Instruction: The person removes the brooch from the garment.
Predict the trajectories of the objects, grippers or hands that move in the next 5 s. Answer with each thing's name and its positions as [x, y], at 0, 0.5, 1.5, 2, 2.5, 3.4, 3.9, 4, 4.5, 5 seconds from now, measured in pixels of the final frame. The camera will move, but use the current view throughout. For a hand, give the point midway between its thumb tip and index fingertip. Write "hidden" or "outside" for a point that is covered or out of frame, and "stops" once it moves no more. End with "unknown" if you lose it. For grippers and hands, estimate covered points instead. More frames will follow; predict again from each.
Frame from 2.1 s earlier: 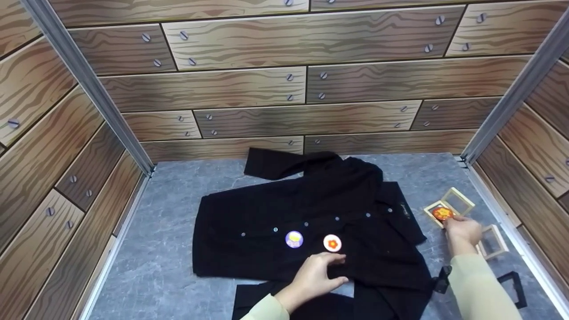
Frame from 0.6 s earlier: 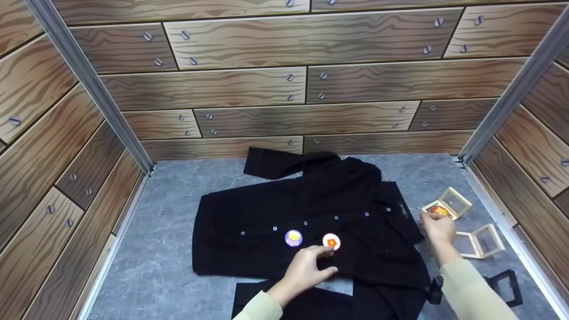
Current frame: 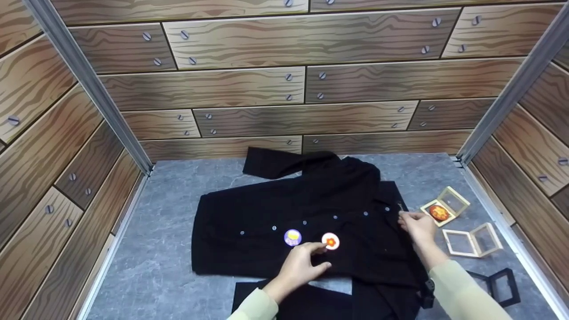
left hand: [334, 255] [328, 252] [313, 250] [306, 248] [299, 244] [291, 238] stops
right hand: [404, 216] [386, 219] [359, 225] [349, 227] [339, 232] [319, 235] [314, 237] [313, 237] [310, 237] [308, 240]

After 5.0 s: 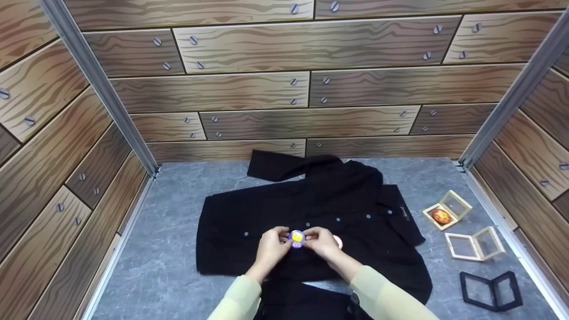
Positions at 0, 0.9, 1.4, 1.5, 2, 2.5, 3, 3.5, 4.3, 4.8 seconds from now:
purple and yellow round brooch: [297, 239] [299, 237] [298, 236] [299, 235] [300, 235] [299, 234] [300, 234] [299, 233] [299, 231] [301, 228]
right hand: [311, 242] [312, 239] [313, 237] [313, 236] [314, 234] [314, 233] [313, 237] [312, 237] [313, 233] [314, 229]

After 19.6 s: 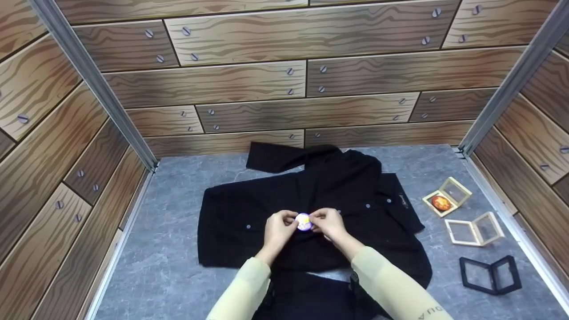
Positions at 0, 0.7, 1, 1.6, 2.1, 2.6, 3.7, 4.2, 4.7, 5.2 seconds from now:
purple and yellow round brooch: [304, 222] [305, 222] [307, 222] [312, 222] [319, 222] [326, 222] [346, 222] [352, 221] [360, 222] [368, 221]
left hand: [305, 222] [307, 222] [308, 222] [311, 221] [316, 224] [318, 224] [328, 224] [331, 227] [336, 228] [341, 231]
right hand: [317, 222] [319, 222] [320, 222] [325, 221] [333, 222] [339, 223] [359, 222] [365, 222] [373, 222] [381, 222]

